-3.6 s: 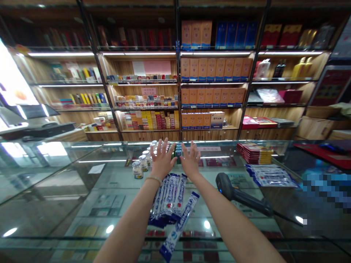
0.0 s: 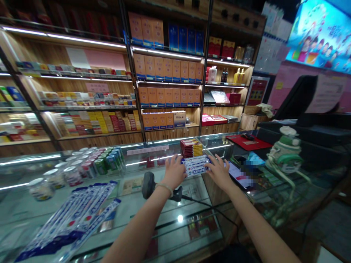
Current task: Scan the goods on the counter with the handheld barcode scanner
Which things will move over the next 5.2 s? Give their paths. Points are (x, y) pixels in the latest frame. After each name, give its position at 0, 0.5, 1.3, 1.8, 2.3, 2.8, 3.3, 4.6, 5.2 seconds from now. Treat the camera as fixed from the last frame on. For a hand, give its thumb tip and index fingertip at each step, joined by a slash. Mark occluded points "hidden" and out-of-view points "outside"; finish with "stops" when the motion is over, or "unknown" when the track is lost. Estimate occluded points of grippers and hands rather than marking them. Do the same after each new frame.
long blue and white snack packet: (196, 161) (195, 162) (156, 165) (149, 158) (148, 159) (147, 161) (147, 156) (146, 159) (146, 161)
left hand: (186, 174)/(185, 172) (184, 172)/(184, 172) (137, 167)/(138, 168) (134, 166)/(135, 156) (133, 165)/(136, 164) (134, 165)/(136, 166) (134, 164)/(137, 155) (136, 166)/(138, 160) (136, 168)/(137, 161)
right hand: (209, 170)/(205, 167) (209, 170)/(207, 169) (170, 163)/(171, 163) (159, 158)/(159, 159) (159, 158)/(158, 161) (156, 161)/(156, 161) (158, 157)/(158, 157) (159, 170)/(158, 162) (152, 202)/(157, 188)

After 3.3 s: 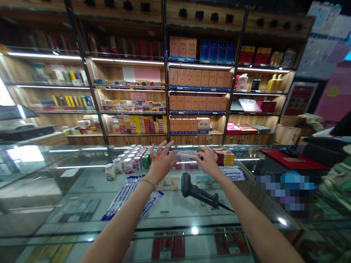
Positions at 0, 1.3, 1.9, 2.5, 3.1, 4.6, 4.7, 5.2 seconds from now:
black handheld barcode scanner: (196, 191) (196, 191) (195, 190) (197, 183) (197, 184) (193, 190) (196, 192) (196, 192)
right hand: (194, 157)/(194, 158) (196, 169)/(195, 162) (190, 197)/(193, 186) (196, 188)/(196, 180) (195, 188)/(197, 180) (186, 193)/(192, 180) (190, 176)/(193, 167) (194, 166)/(191, 156)

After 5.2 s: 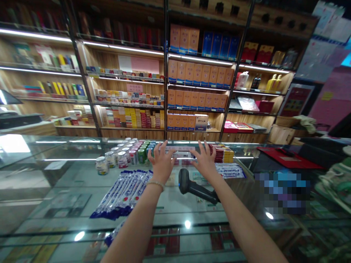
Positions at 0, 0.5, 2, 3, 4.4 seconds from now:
long blue and white snack packet: (182, 156) (184, 156) (147, 167) (134, 187) hidden
left hand: (174, 159)/(175, 153) (176, 157)/(176, 157) (136, 175)/(132, 183) (123, 201)/(121, 199) (157, 160)/(152, 147)
right hand: (192, 162)/(190, 152) (195, 156)/(193, 156) (162, 152)/(162, 153) (144, 172)/(143, 171) (174, 156)/(172, 142)

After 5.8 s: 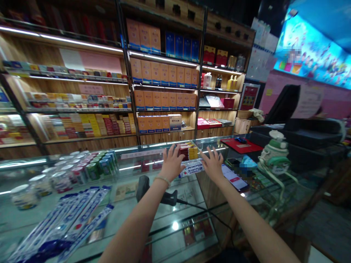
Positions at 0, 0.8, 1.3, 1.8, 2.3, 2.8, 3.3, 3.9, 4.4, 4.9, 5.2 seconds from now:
long blue and white snack packet: (191, 164) (191, 165) (191, 165) (190, 165) (170, 164) (153, 161) (151, 163) (151, 165) (150, 164) (150, 166) (147, 163)
left hand: (184, 167)/(184, 158) (182, 175)/(181, 172) (181, 176)/(181, 174) (178, 169)/(178, 168) (155, 167)/(157, 166) (142, 167)/(146, 159) (142, 169)/(144, 162) (141, 170)/(143, 166) (140, 170)/(142, 163) (142, 171)/(144, 164) (140, 171)/(141, 164)
right hand: (203, 160)/(200, 152) (203, 170)/(199, 165) (204, 170)/(202, 168) (202, 165)/(201, 165) (182, 162)/(181, 162) (162, 161)/(162, 161) (157, 166)/(158, 160) (158, 164)/(158, 162) (158, 164)/(159, 165) (157, 164)/(158, 166) (154, 163)/(155, 161)

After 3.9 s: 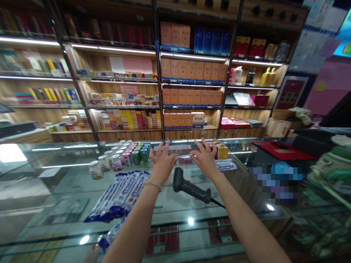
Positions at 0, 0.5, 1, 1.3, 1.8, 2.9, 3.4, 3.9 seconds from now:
black handheld barcode scanner: (188, 187) (188, 187) (188, 187) (188, 187) (188, 187) (188, 178) (192, 174) (190, 176)
long blue and white snack packet: (184, 156) (183, 155) (183, 157) (181, 154) (177, 153) stops
left hand: (176, 159)/(177, 156) (176, 159)/(176, 153) (177, 161)/(178, 154) (175, 159)/(176, 154) (171, 158)/(172, 153) stops
right hand: (191, 156)/(190, 154) (191, 156)/(190, 157) (190, 156)/(190, 158) (188, 154)/(188, 153) (183, 171)/(185, 160) (189, 184)/(189, 176) (193, 181)/(193, 175) (190, 181)/(192, 173)

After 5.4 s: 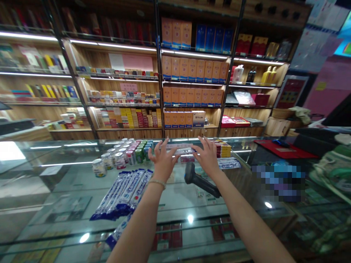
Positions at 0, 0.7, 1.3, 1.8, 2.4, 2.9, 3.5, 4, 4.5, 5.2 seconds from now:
long blue and white snack packet: (183, 152) (187, 153) (189, 147) (149, 165) (140, 187) (140, 188) (143, 186) (143, 186) hidden hidden
left hand: (178, 155)/(178, 150) (178, 155)/(175, 153) (176, 147)/(175, 149) (137, 173)/(134, 180) (129, 201)/(127, 208) (129, 203)/(126, 199) (130, 202)/(130, 194) (141, 195)/(138, 186) (156, 179)/(152, 166) (197, 157)/(194, 145)
right hand: (194, 153)/(191, 148) (196, 151)/(196, 152) (201, 143)/(201, 145) (168, 149)/(166, 150) (152, 169)/(150, 170) (150, 171)/(148, 171) (150, 170)/(148, 171) (154, 167)/(152, 165) (167, 168)/(163, 155) (212, 153)/(209, 143)

